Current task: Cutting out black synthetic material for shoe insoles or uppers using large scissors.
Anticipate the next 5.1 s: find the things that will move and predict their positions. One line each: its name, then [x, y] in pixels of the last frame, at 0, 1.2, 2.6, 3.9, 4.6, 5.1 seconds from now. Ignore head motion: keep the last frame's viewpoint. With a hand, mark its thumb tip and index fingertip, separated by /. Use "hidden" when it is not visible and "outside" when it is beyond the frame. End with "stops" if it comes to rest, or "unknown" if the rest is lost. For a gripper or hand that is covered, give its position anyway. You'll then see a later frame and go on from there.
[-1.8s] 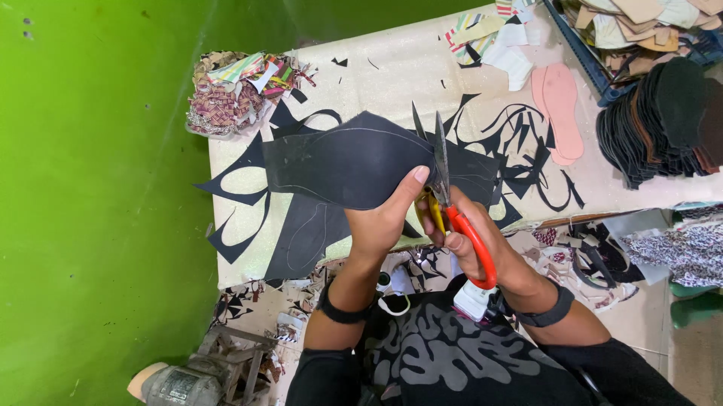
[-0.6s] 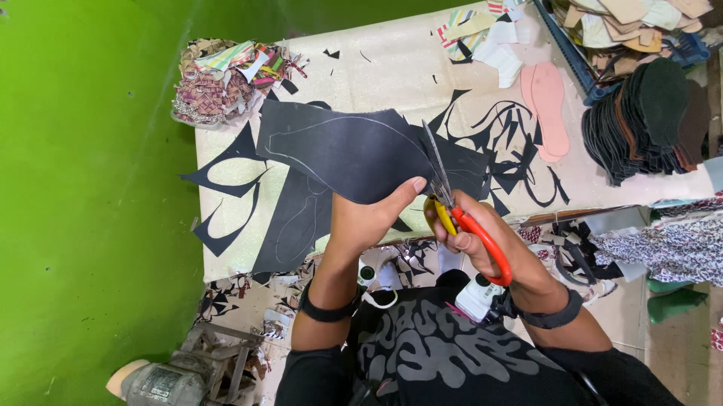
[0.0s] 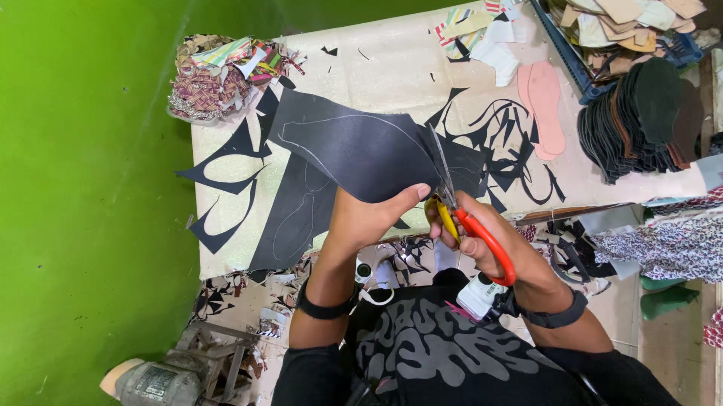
black synthetic insole piece: [354, 147] [364, 153] [372, 160] [369, 157] [368, 157] [373, 162]
left hand: [422, 187]/[414, 168] [425, 201]/[414, 174] [427, 213]/[420, 187] [394, 170]/[389, 159] [401, 173]/[399, 166] [406, 179]/[402, 172]
right hand: [467, 250]/[437, 220] [471, 242]/[441, 224] [467, 247]/[448, 229] [434, 241]/[441, 212] [458, 245]/[434, 224] [461, 237]/[428, 219]

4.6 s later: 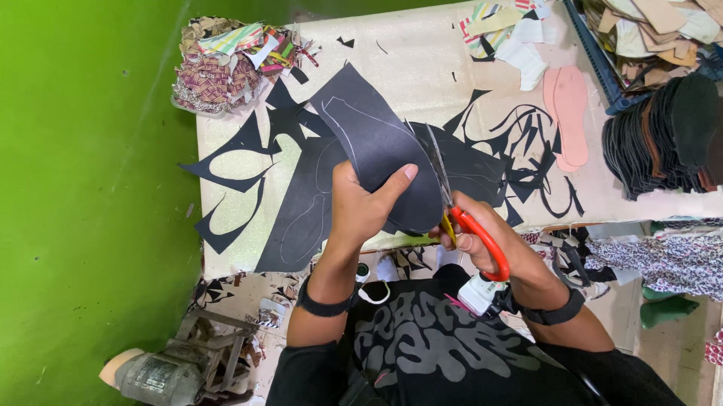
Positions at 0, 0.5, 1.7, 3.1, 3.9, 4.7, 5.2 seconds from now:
black synthetic insole piece: [377, 149] [383, 155] [385, 161] [402, 175] [403, 183] [405, 193] [405, 194]
left hand: [411, 169]/[409, 161] [416, 175]/[412, 168] [416, 174]/[411, 165] [425, 192]/[418, 177] [422, 203]/[407, 174] [424, 213]/[410, 186] [403, 173]/[412, 179]
right hand: [466, 247]/[439, 221] [469, 239]/[433, 216] [464, 247]/[444, 224] [463, 248]/[450, 229] [464, 245]/[451, 233] stops

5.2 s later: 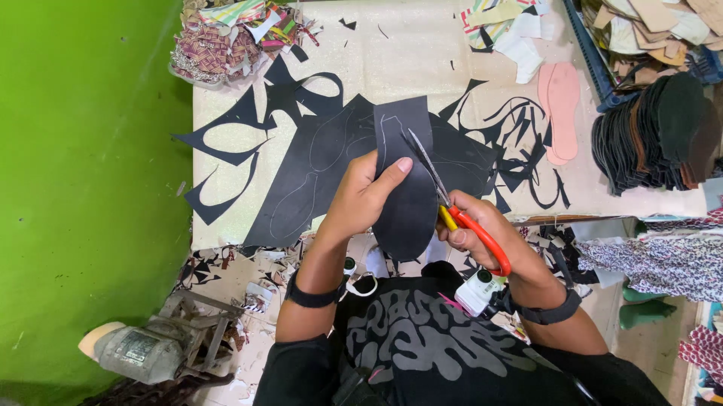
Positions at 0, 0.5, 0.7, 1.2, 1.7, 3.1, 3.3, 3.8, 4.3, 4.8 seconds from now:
large scissors with red and yellow handles: [447, 203] [449, 203] [448, 205] [447, 202] [443, 200] [441, 195] stops
black synthetic insole piece: [406, 184] [406, 190] [410, 194] [407, 203] [405, 209] [412, 199] [413, 199] [414, 203] [415, 206] [416, 210]
left hand: [404, 162]/[412, 169] [409, 164]/[414, 177] [414, 167]/[416, 181] [412, 171]/[413, 188] [415, 176]/[418, 192] [405, 156]/[409, 164] [407, 156]/[413, 162] [406, 160]/[413, 170] [408, 162]/[414, 172] [412, 166]/[421, 176]
right hand: [456, 235]/[444, 225] [460, 239]/[445, 227] [459, 239]/[436, 220] [451, 232]/[436, 223] [453, 236]/[418, 202] [447, 227]/[419, 206] [445, 230]/[419, 198] [445, 226]/[414, 196] [444, 224]/[420, 203] [446, 224]/[417, 190]

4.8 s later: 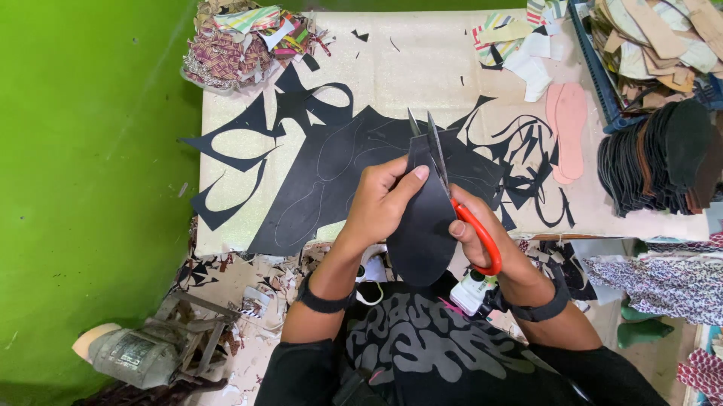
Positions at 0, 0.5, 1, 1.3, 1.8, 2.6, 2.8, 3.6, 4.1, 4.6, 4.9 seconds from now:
large scissors with red and yellow handles: [450, 195] [449, 197] [450, 195] [456, 193] [503, 171] [656, 154] [663, 143] [646, 160] [641, 183] [655, 174] [666, 167]
black synthetic insole piece: [425, 214] [426, 205] [426, 209] [429, 211] [429, 222] [512, 183] [522, 149] [547, 125] [551, 125] [550, 130] [556, 130]
left hand: [423, 170]/[430, 181] [420, 156]/[421, 169] [425, 158]/[436, 161] [433, 159]/[439, 167] [464, 189]/[432, 191] [441, 176]/[467, 161] [517, 192]/[520, 151] [597, 134]/[574, 114] [605, 129]/[587, 117] [619, 131]/[606, 126] [629, 131]/[618, 127]
right hand: [455, 228]/[425, 195] [451, 232]/[435, 207] [454, 227]/[437, 206] [461, 221]/[441, 196] [481, 197]/[481, 182] [604, 169]/[615, 160] [617, 148]/[629, 139] [657, 188]/[612, 165] [656, 217]/[611, 185] [698, 210]/[607, 178] [707, 200]/[614, 173]

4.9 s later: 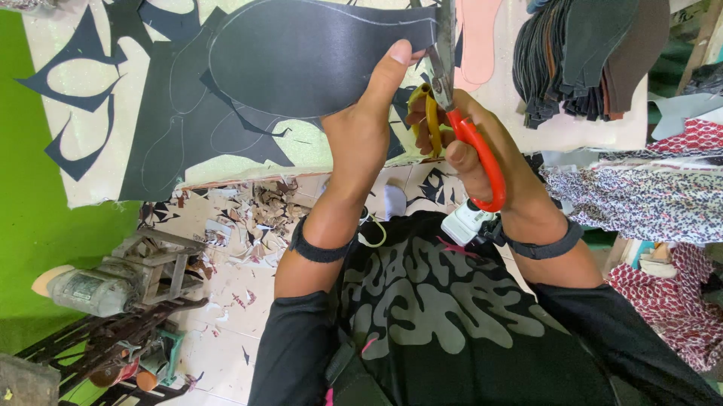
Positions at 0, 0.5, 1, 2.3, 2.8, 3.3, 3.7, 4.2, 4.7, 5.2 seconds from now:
large scissors with red and yellow handles: [448, 103] [447, 98] [449, 103] [457, 145] [452, 133] [450, 126] [450, 125] [452, 127] [453, 128] [474, 102]
black synthetic insole piece: [311, 58] [313, 61] [315, 74] [321, 60] [339, 78] [332, 86] [332, 90] [335, 88] [339, 92] [347, 90]
left hand: [400, 53]/[403, 44] [405, 53]/[404, 46] [410, 61]/[409, 54] [391, 87]/[390, 74] [420, 85]/[409, 77] [426, 74]/[414, 73] [427, 74]/[412, 70] [429, 83]/[418, 83] [430, 88]/[420, 87] [429, 99]/[419, 93]
right hand: [457, 154]/[418, 109] [455, 150]/[416, 121] [465, 157]/[414, 117] [454, 187]/[443, 147] [462, 181]/[426, 134] [459, 178]/[419, 134] [455, 181]/[418, 139] [467, 182]/[422, 140] [462, 181]/[424, 144] [470, 148]/[450, 125]

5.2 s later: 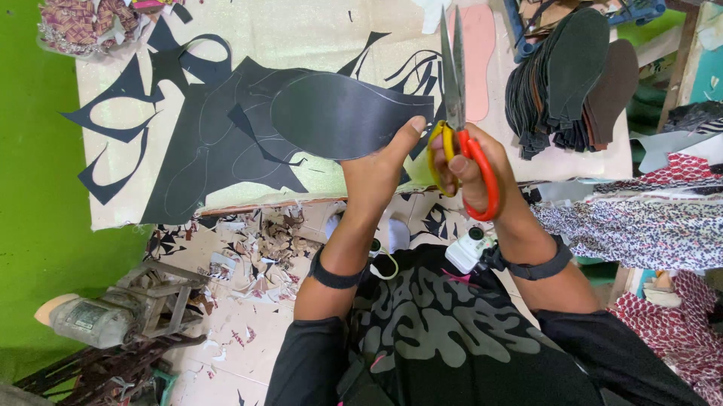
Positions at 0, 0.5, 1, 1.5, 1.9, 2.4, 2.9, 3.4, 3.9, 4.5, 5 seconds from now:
large scissors with red and yellow handles: [456, 122] [451, 178] [447, 170] [389, 182] [304, 174] [231, 164] [195, 167] [193, 169] [193, 166] [196, 170] [195, 163]
black synthetic insole piece: [345, 115] [338, 91] [366, 103] [315, 102] [224, 92] [152, 80] [106, 69] [103, 62] [91, 57] [84, 52] [72, 51]
left hand: [417, 121]/[408, 116] [370, 139]/[362, 132] [366, 130]/[365, 125] [333, 133]/[321, 127] [259, 131]/[242, 132] [190, 123]/[176, 121] [149, 122]/[135, 117] [150, 129]/[133, 129] [140, 123]/[132, 103] [123, 105]/[135, 99] [119, 105]/[131, 102]
right hand: [455, 161]/[438, 144] [459, 196]/[479, 184] [448, 194]/[464, 180] [394, 208]/[386, 186] [297, 203]/[306, 178] [225, 198]/[241, 168] [175, 201]/[215, 183] [170, 208]/[212, 183] [174, 202]/[209, 182] [176, 207]/[214, 188] [176, 197]/[211, 180]

